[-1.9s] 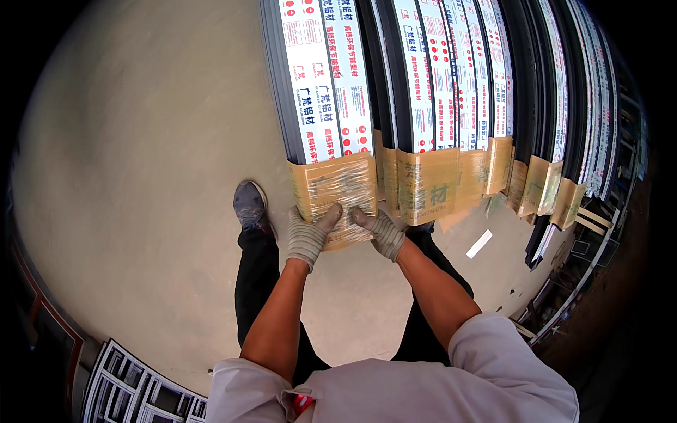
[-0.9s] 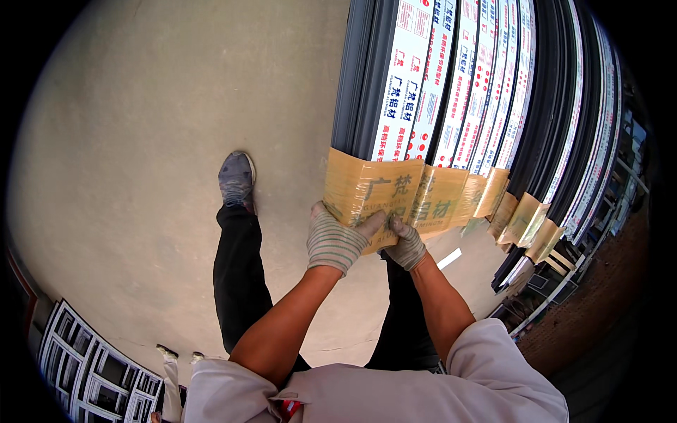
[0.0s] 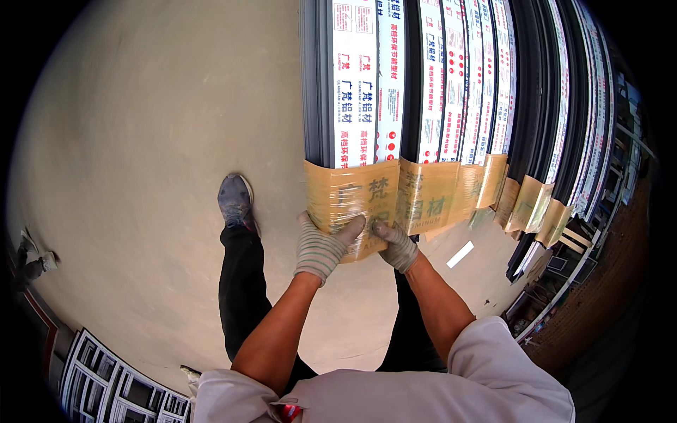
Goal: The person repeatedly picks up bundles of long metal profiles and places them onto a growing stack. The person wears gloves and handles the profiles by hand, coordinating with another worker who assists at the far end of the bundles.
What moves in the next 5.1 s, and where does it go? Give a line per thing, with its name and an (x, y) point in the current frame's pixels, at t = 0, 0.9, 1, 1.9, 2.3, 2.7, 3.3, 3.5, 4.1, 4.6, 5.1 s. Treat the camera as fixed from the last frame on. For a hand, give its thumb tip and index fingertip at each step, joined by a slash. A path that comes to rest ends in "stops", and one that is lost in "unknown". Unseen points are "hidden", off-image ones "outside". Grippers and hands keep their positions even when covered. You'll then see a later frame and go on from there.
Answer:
bundle of metal profiles with taped ends: (354, 111) (320, 93) (320, 87) outside (459, 13) (516, 26) (501, 17) (503, 15) (491, 54) (495, 71) (500, 76)
left hand: (361, 221)/(326, 211) (332, 210)/(300, 203) (330, 209)/(300, 200) (338, 218)/(305, 212) (450, 229)/(407, 222) (495, 217)/(466, 207) (468, 257)/(444, 265) (459, 231)/(436, 238) (462, 199)/(441, 205) (453, 190)/(426, 204) (447, 189)/(420, 201)
right hand: (379, 227)/(367, 208) (351, 211)/(337, 202) (352, 211)/(338, 202) (356, 227)/(346, 214) (455, 235)/(439, 224) (501, 222)/(484, 213) (473, 212)/(467, 213) (458, 207)/(448, 207) (457, 204)/(437, 207) (478, 214)/(464, 210) (474, 214)/(464, 213)

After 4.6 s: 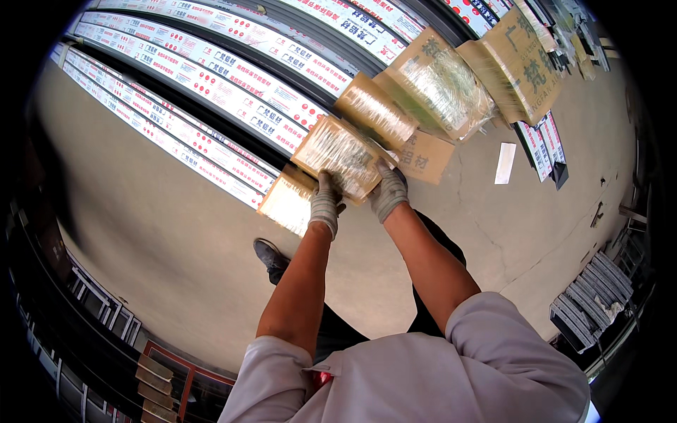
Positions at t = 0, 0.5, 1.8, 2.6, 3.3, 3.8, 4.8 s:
bundle of metal profiles with taped ends: (217, 82) (219, 86) (58, 240) stops
left hand: (322, 170)/(333, 182) (322, 169)/(336, 178) (367, 190)/(370, 193) (222, 366)/(232, 335) unknown
right hand: (380, 157)/(377, 155) (373, 163)/(380, 158) (401, 175)/(401, 174) (417, 263)/(417, 260) (267, 312)/(276, 301) (293, 303)/(299, 297) (152, 393)/(153, 390)

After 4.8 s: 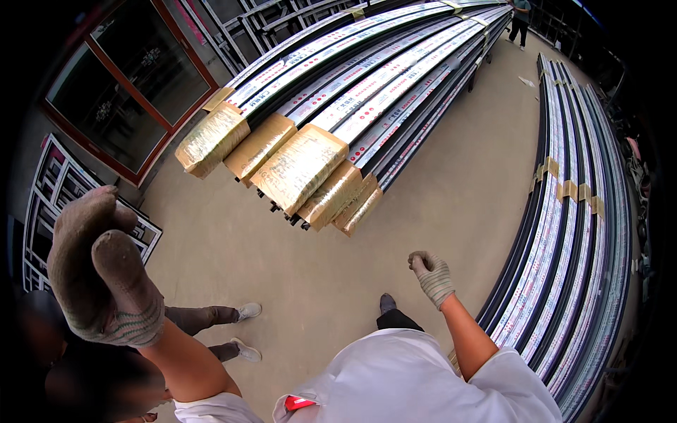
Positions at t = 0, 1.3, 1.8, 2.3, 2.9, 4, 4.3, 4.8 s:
bundle of metal profiles with torn label film: (317, 58) (234, 62) (251, 63) (267, 58) (325, 55) (533, 229) (533, 272) (525, 316)
left hand: (118, 241)/(112, 203) (193, 132)/(212, 148) (199, 139)/(221, 152) (200, 136)/(217, 145) (213, 128)/(241, 139) (471, 320)/(463, 329) (484, 354)/(474, 360) (490, 382)/(483, 382)
right hand: (414, 258)/(411, 258) (211, 155)/(213, 175) (213, 146)/(221, 157) (210, 142)/(221, 152) (234, 140)/(238, 147) (473, 332)/(465, 327) (487, 364)/(482, 357) (491, 388)/(484, 384)

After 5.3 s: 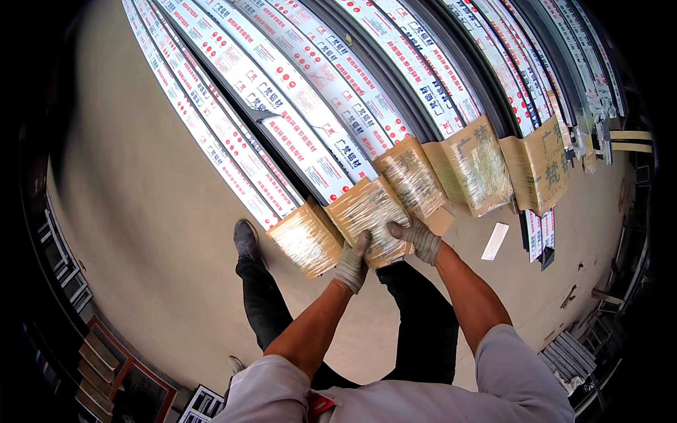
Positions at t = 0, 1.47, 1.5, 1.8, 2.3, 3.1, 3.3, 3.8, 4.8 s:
bundle of metal profiles with torn label film: (280, 111) (187, 23) stops
bundle of metal profiles with taped ends: (24, 285) (24, 285) (24, 285) (24, 285) (24, 285) (45, 303) (49, 307) (39, 301) (38, 294)
left hand: (363, 234)/(368, 222) (141, 303)/(151, 302) (139, 306)/(149, 306) (152, 341)/(162, 339) (152, 380)/(161, 376) (105, 414)/(109, 401) (104, 413)/(108, 400) (104, 412)/(102, 398) (98, 407)/(99, 394)
right hand: (390, 226)/(386, 211) (191, 306)/(206, 300) (177, 306)/(193, 300) (159, 297)/(171, 293) (174, 342)/(183, 339) (89, 404)/(95, 397) (92, 407)/(100, 397) (95, 405)/(103, 395) (92, 397)/(102, 395)

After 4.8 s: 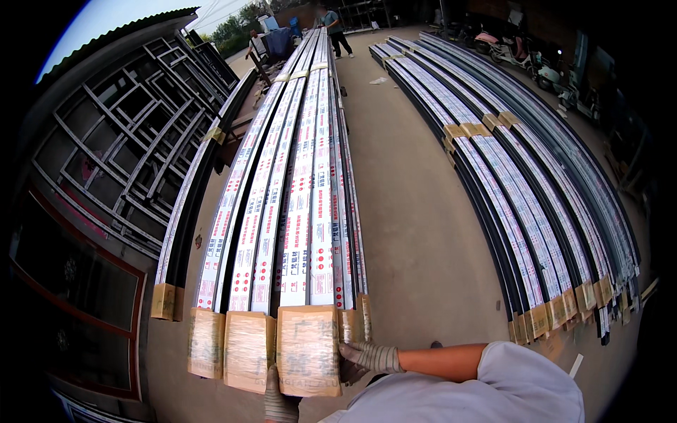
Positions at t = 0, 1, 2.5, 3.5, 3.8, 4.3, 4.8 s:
bundle of metal profiles with taped ends: (309, 201) (298, 203) (289, 211) (417, 182) (480, 191) (504, 226) (551, 244)
left hand: (271, 367)/(287, 358) (264, 360)/(274, 352) (282, 346)/(288, 343) (453, 306)/(461, 308) (500, 300)/(508, 306) (525, 313)/(530, 318) (562, 306)/(560, 321)
right hand: (338, 348)/(335, 360) (330, 345)/(330, 354) (319, 288)/(322, 303) (486, 251)/(480, 259) (522, 259)/(516, 268) (542, 283)/(540, 292) (575, 282)/(572, 287)

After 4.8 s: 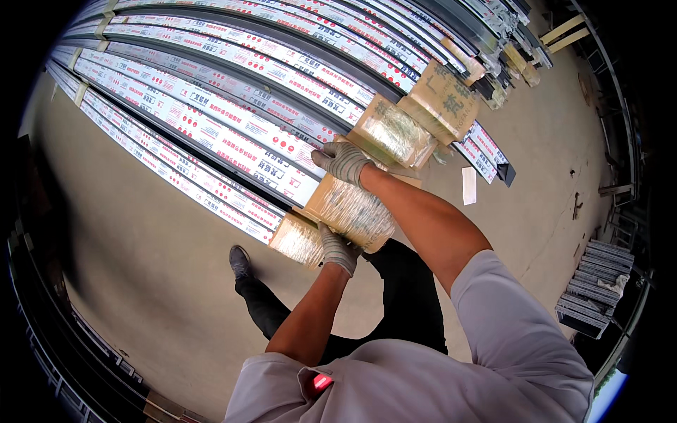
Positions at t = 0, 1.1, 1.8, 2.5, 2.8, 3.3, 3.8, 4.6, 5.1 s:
bundle of metal profiles with taped ends: (212, 127) (66, 329) stops
bundle of metal profiles with taped ends: (87, 375) (87, 375) (87, 375) (87, 375) (106, 369) (100, 367) (109, 365) (97, 364) (94, 367)
left hand: (318, 216)/(347, 218) (288, 294)/(297, 294) (231, 407)/(238, 400) outside outside outside outside outside outside
right hand: (312, 158)/(324, 151) (415, 261)/(414, 262) (240, 318)/(247, 318) (188, 390)/(195, 387) outside outside stops

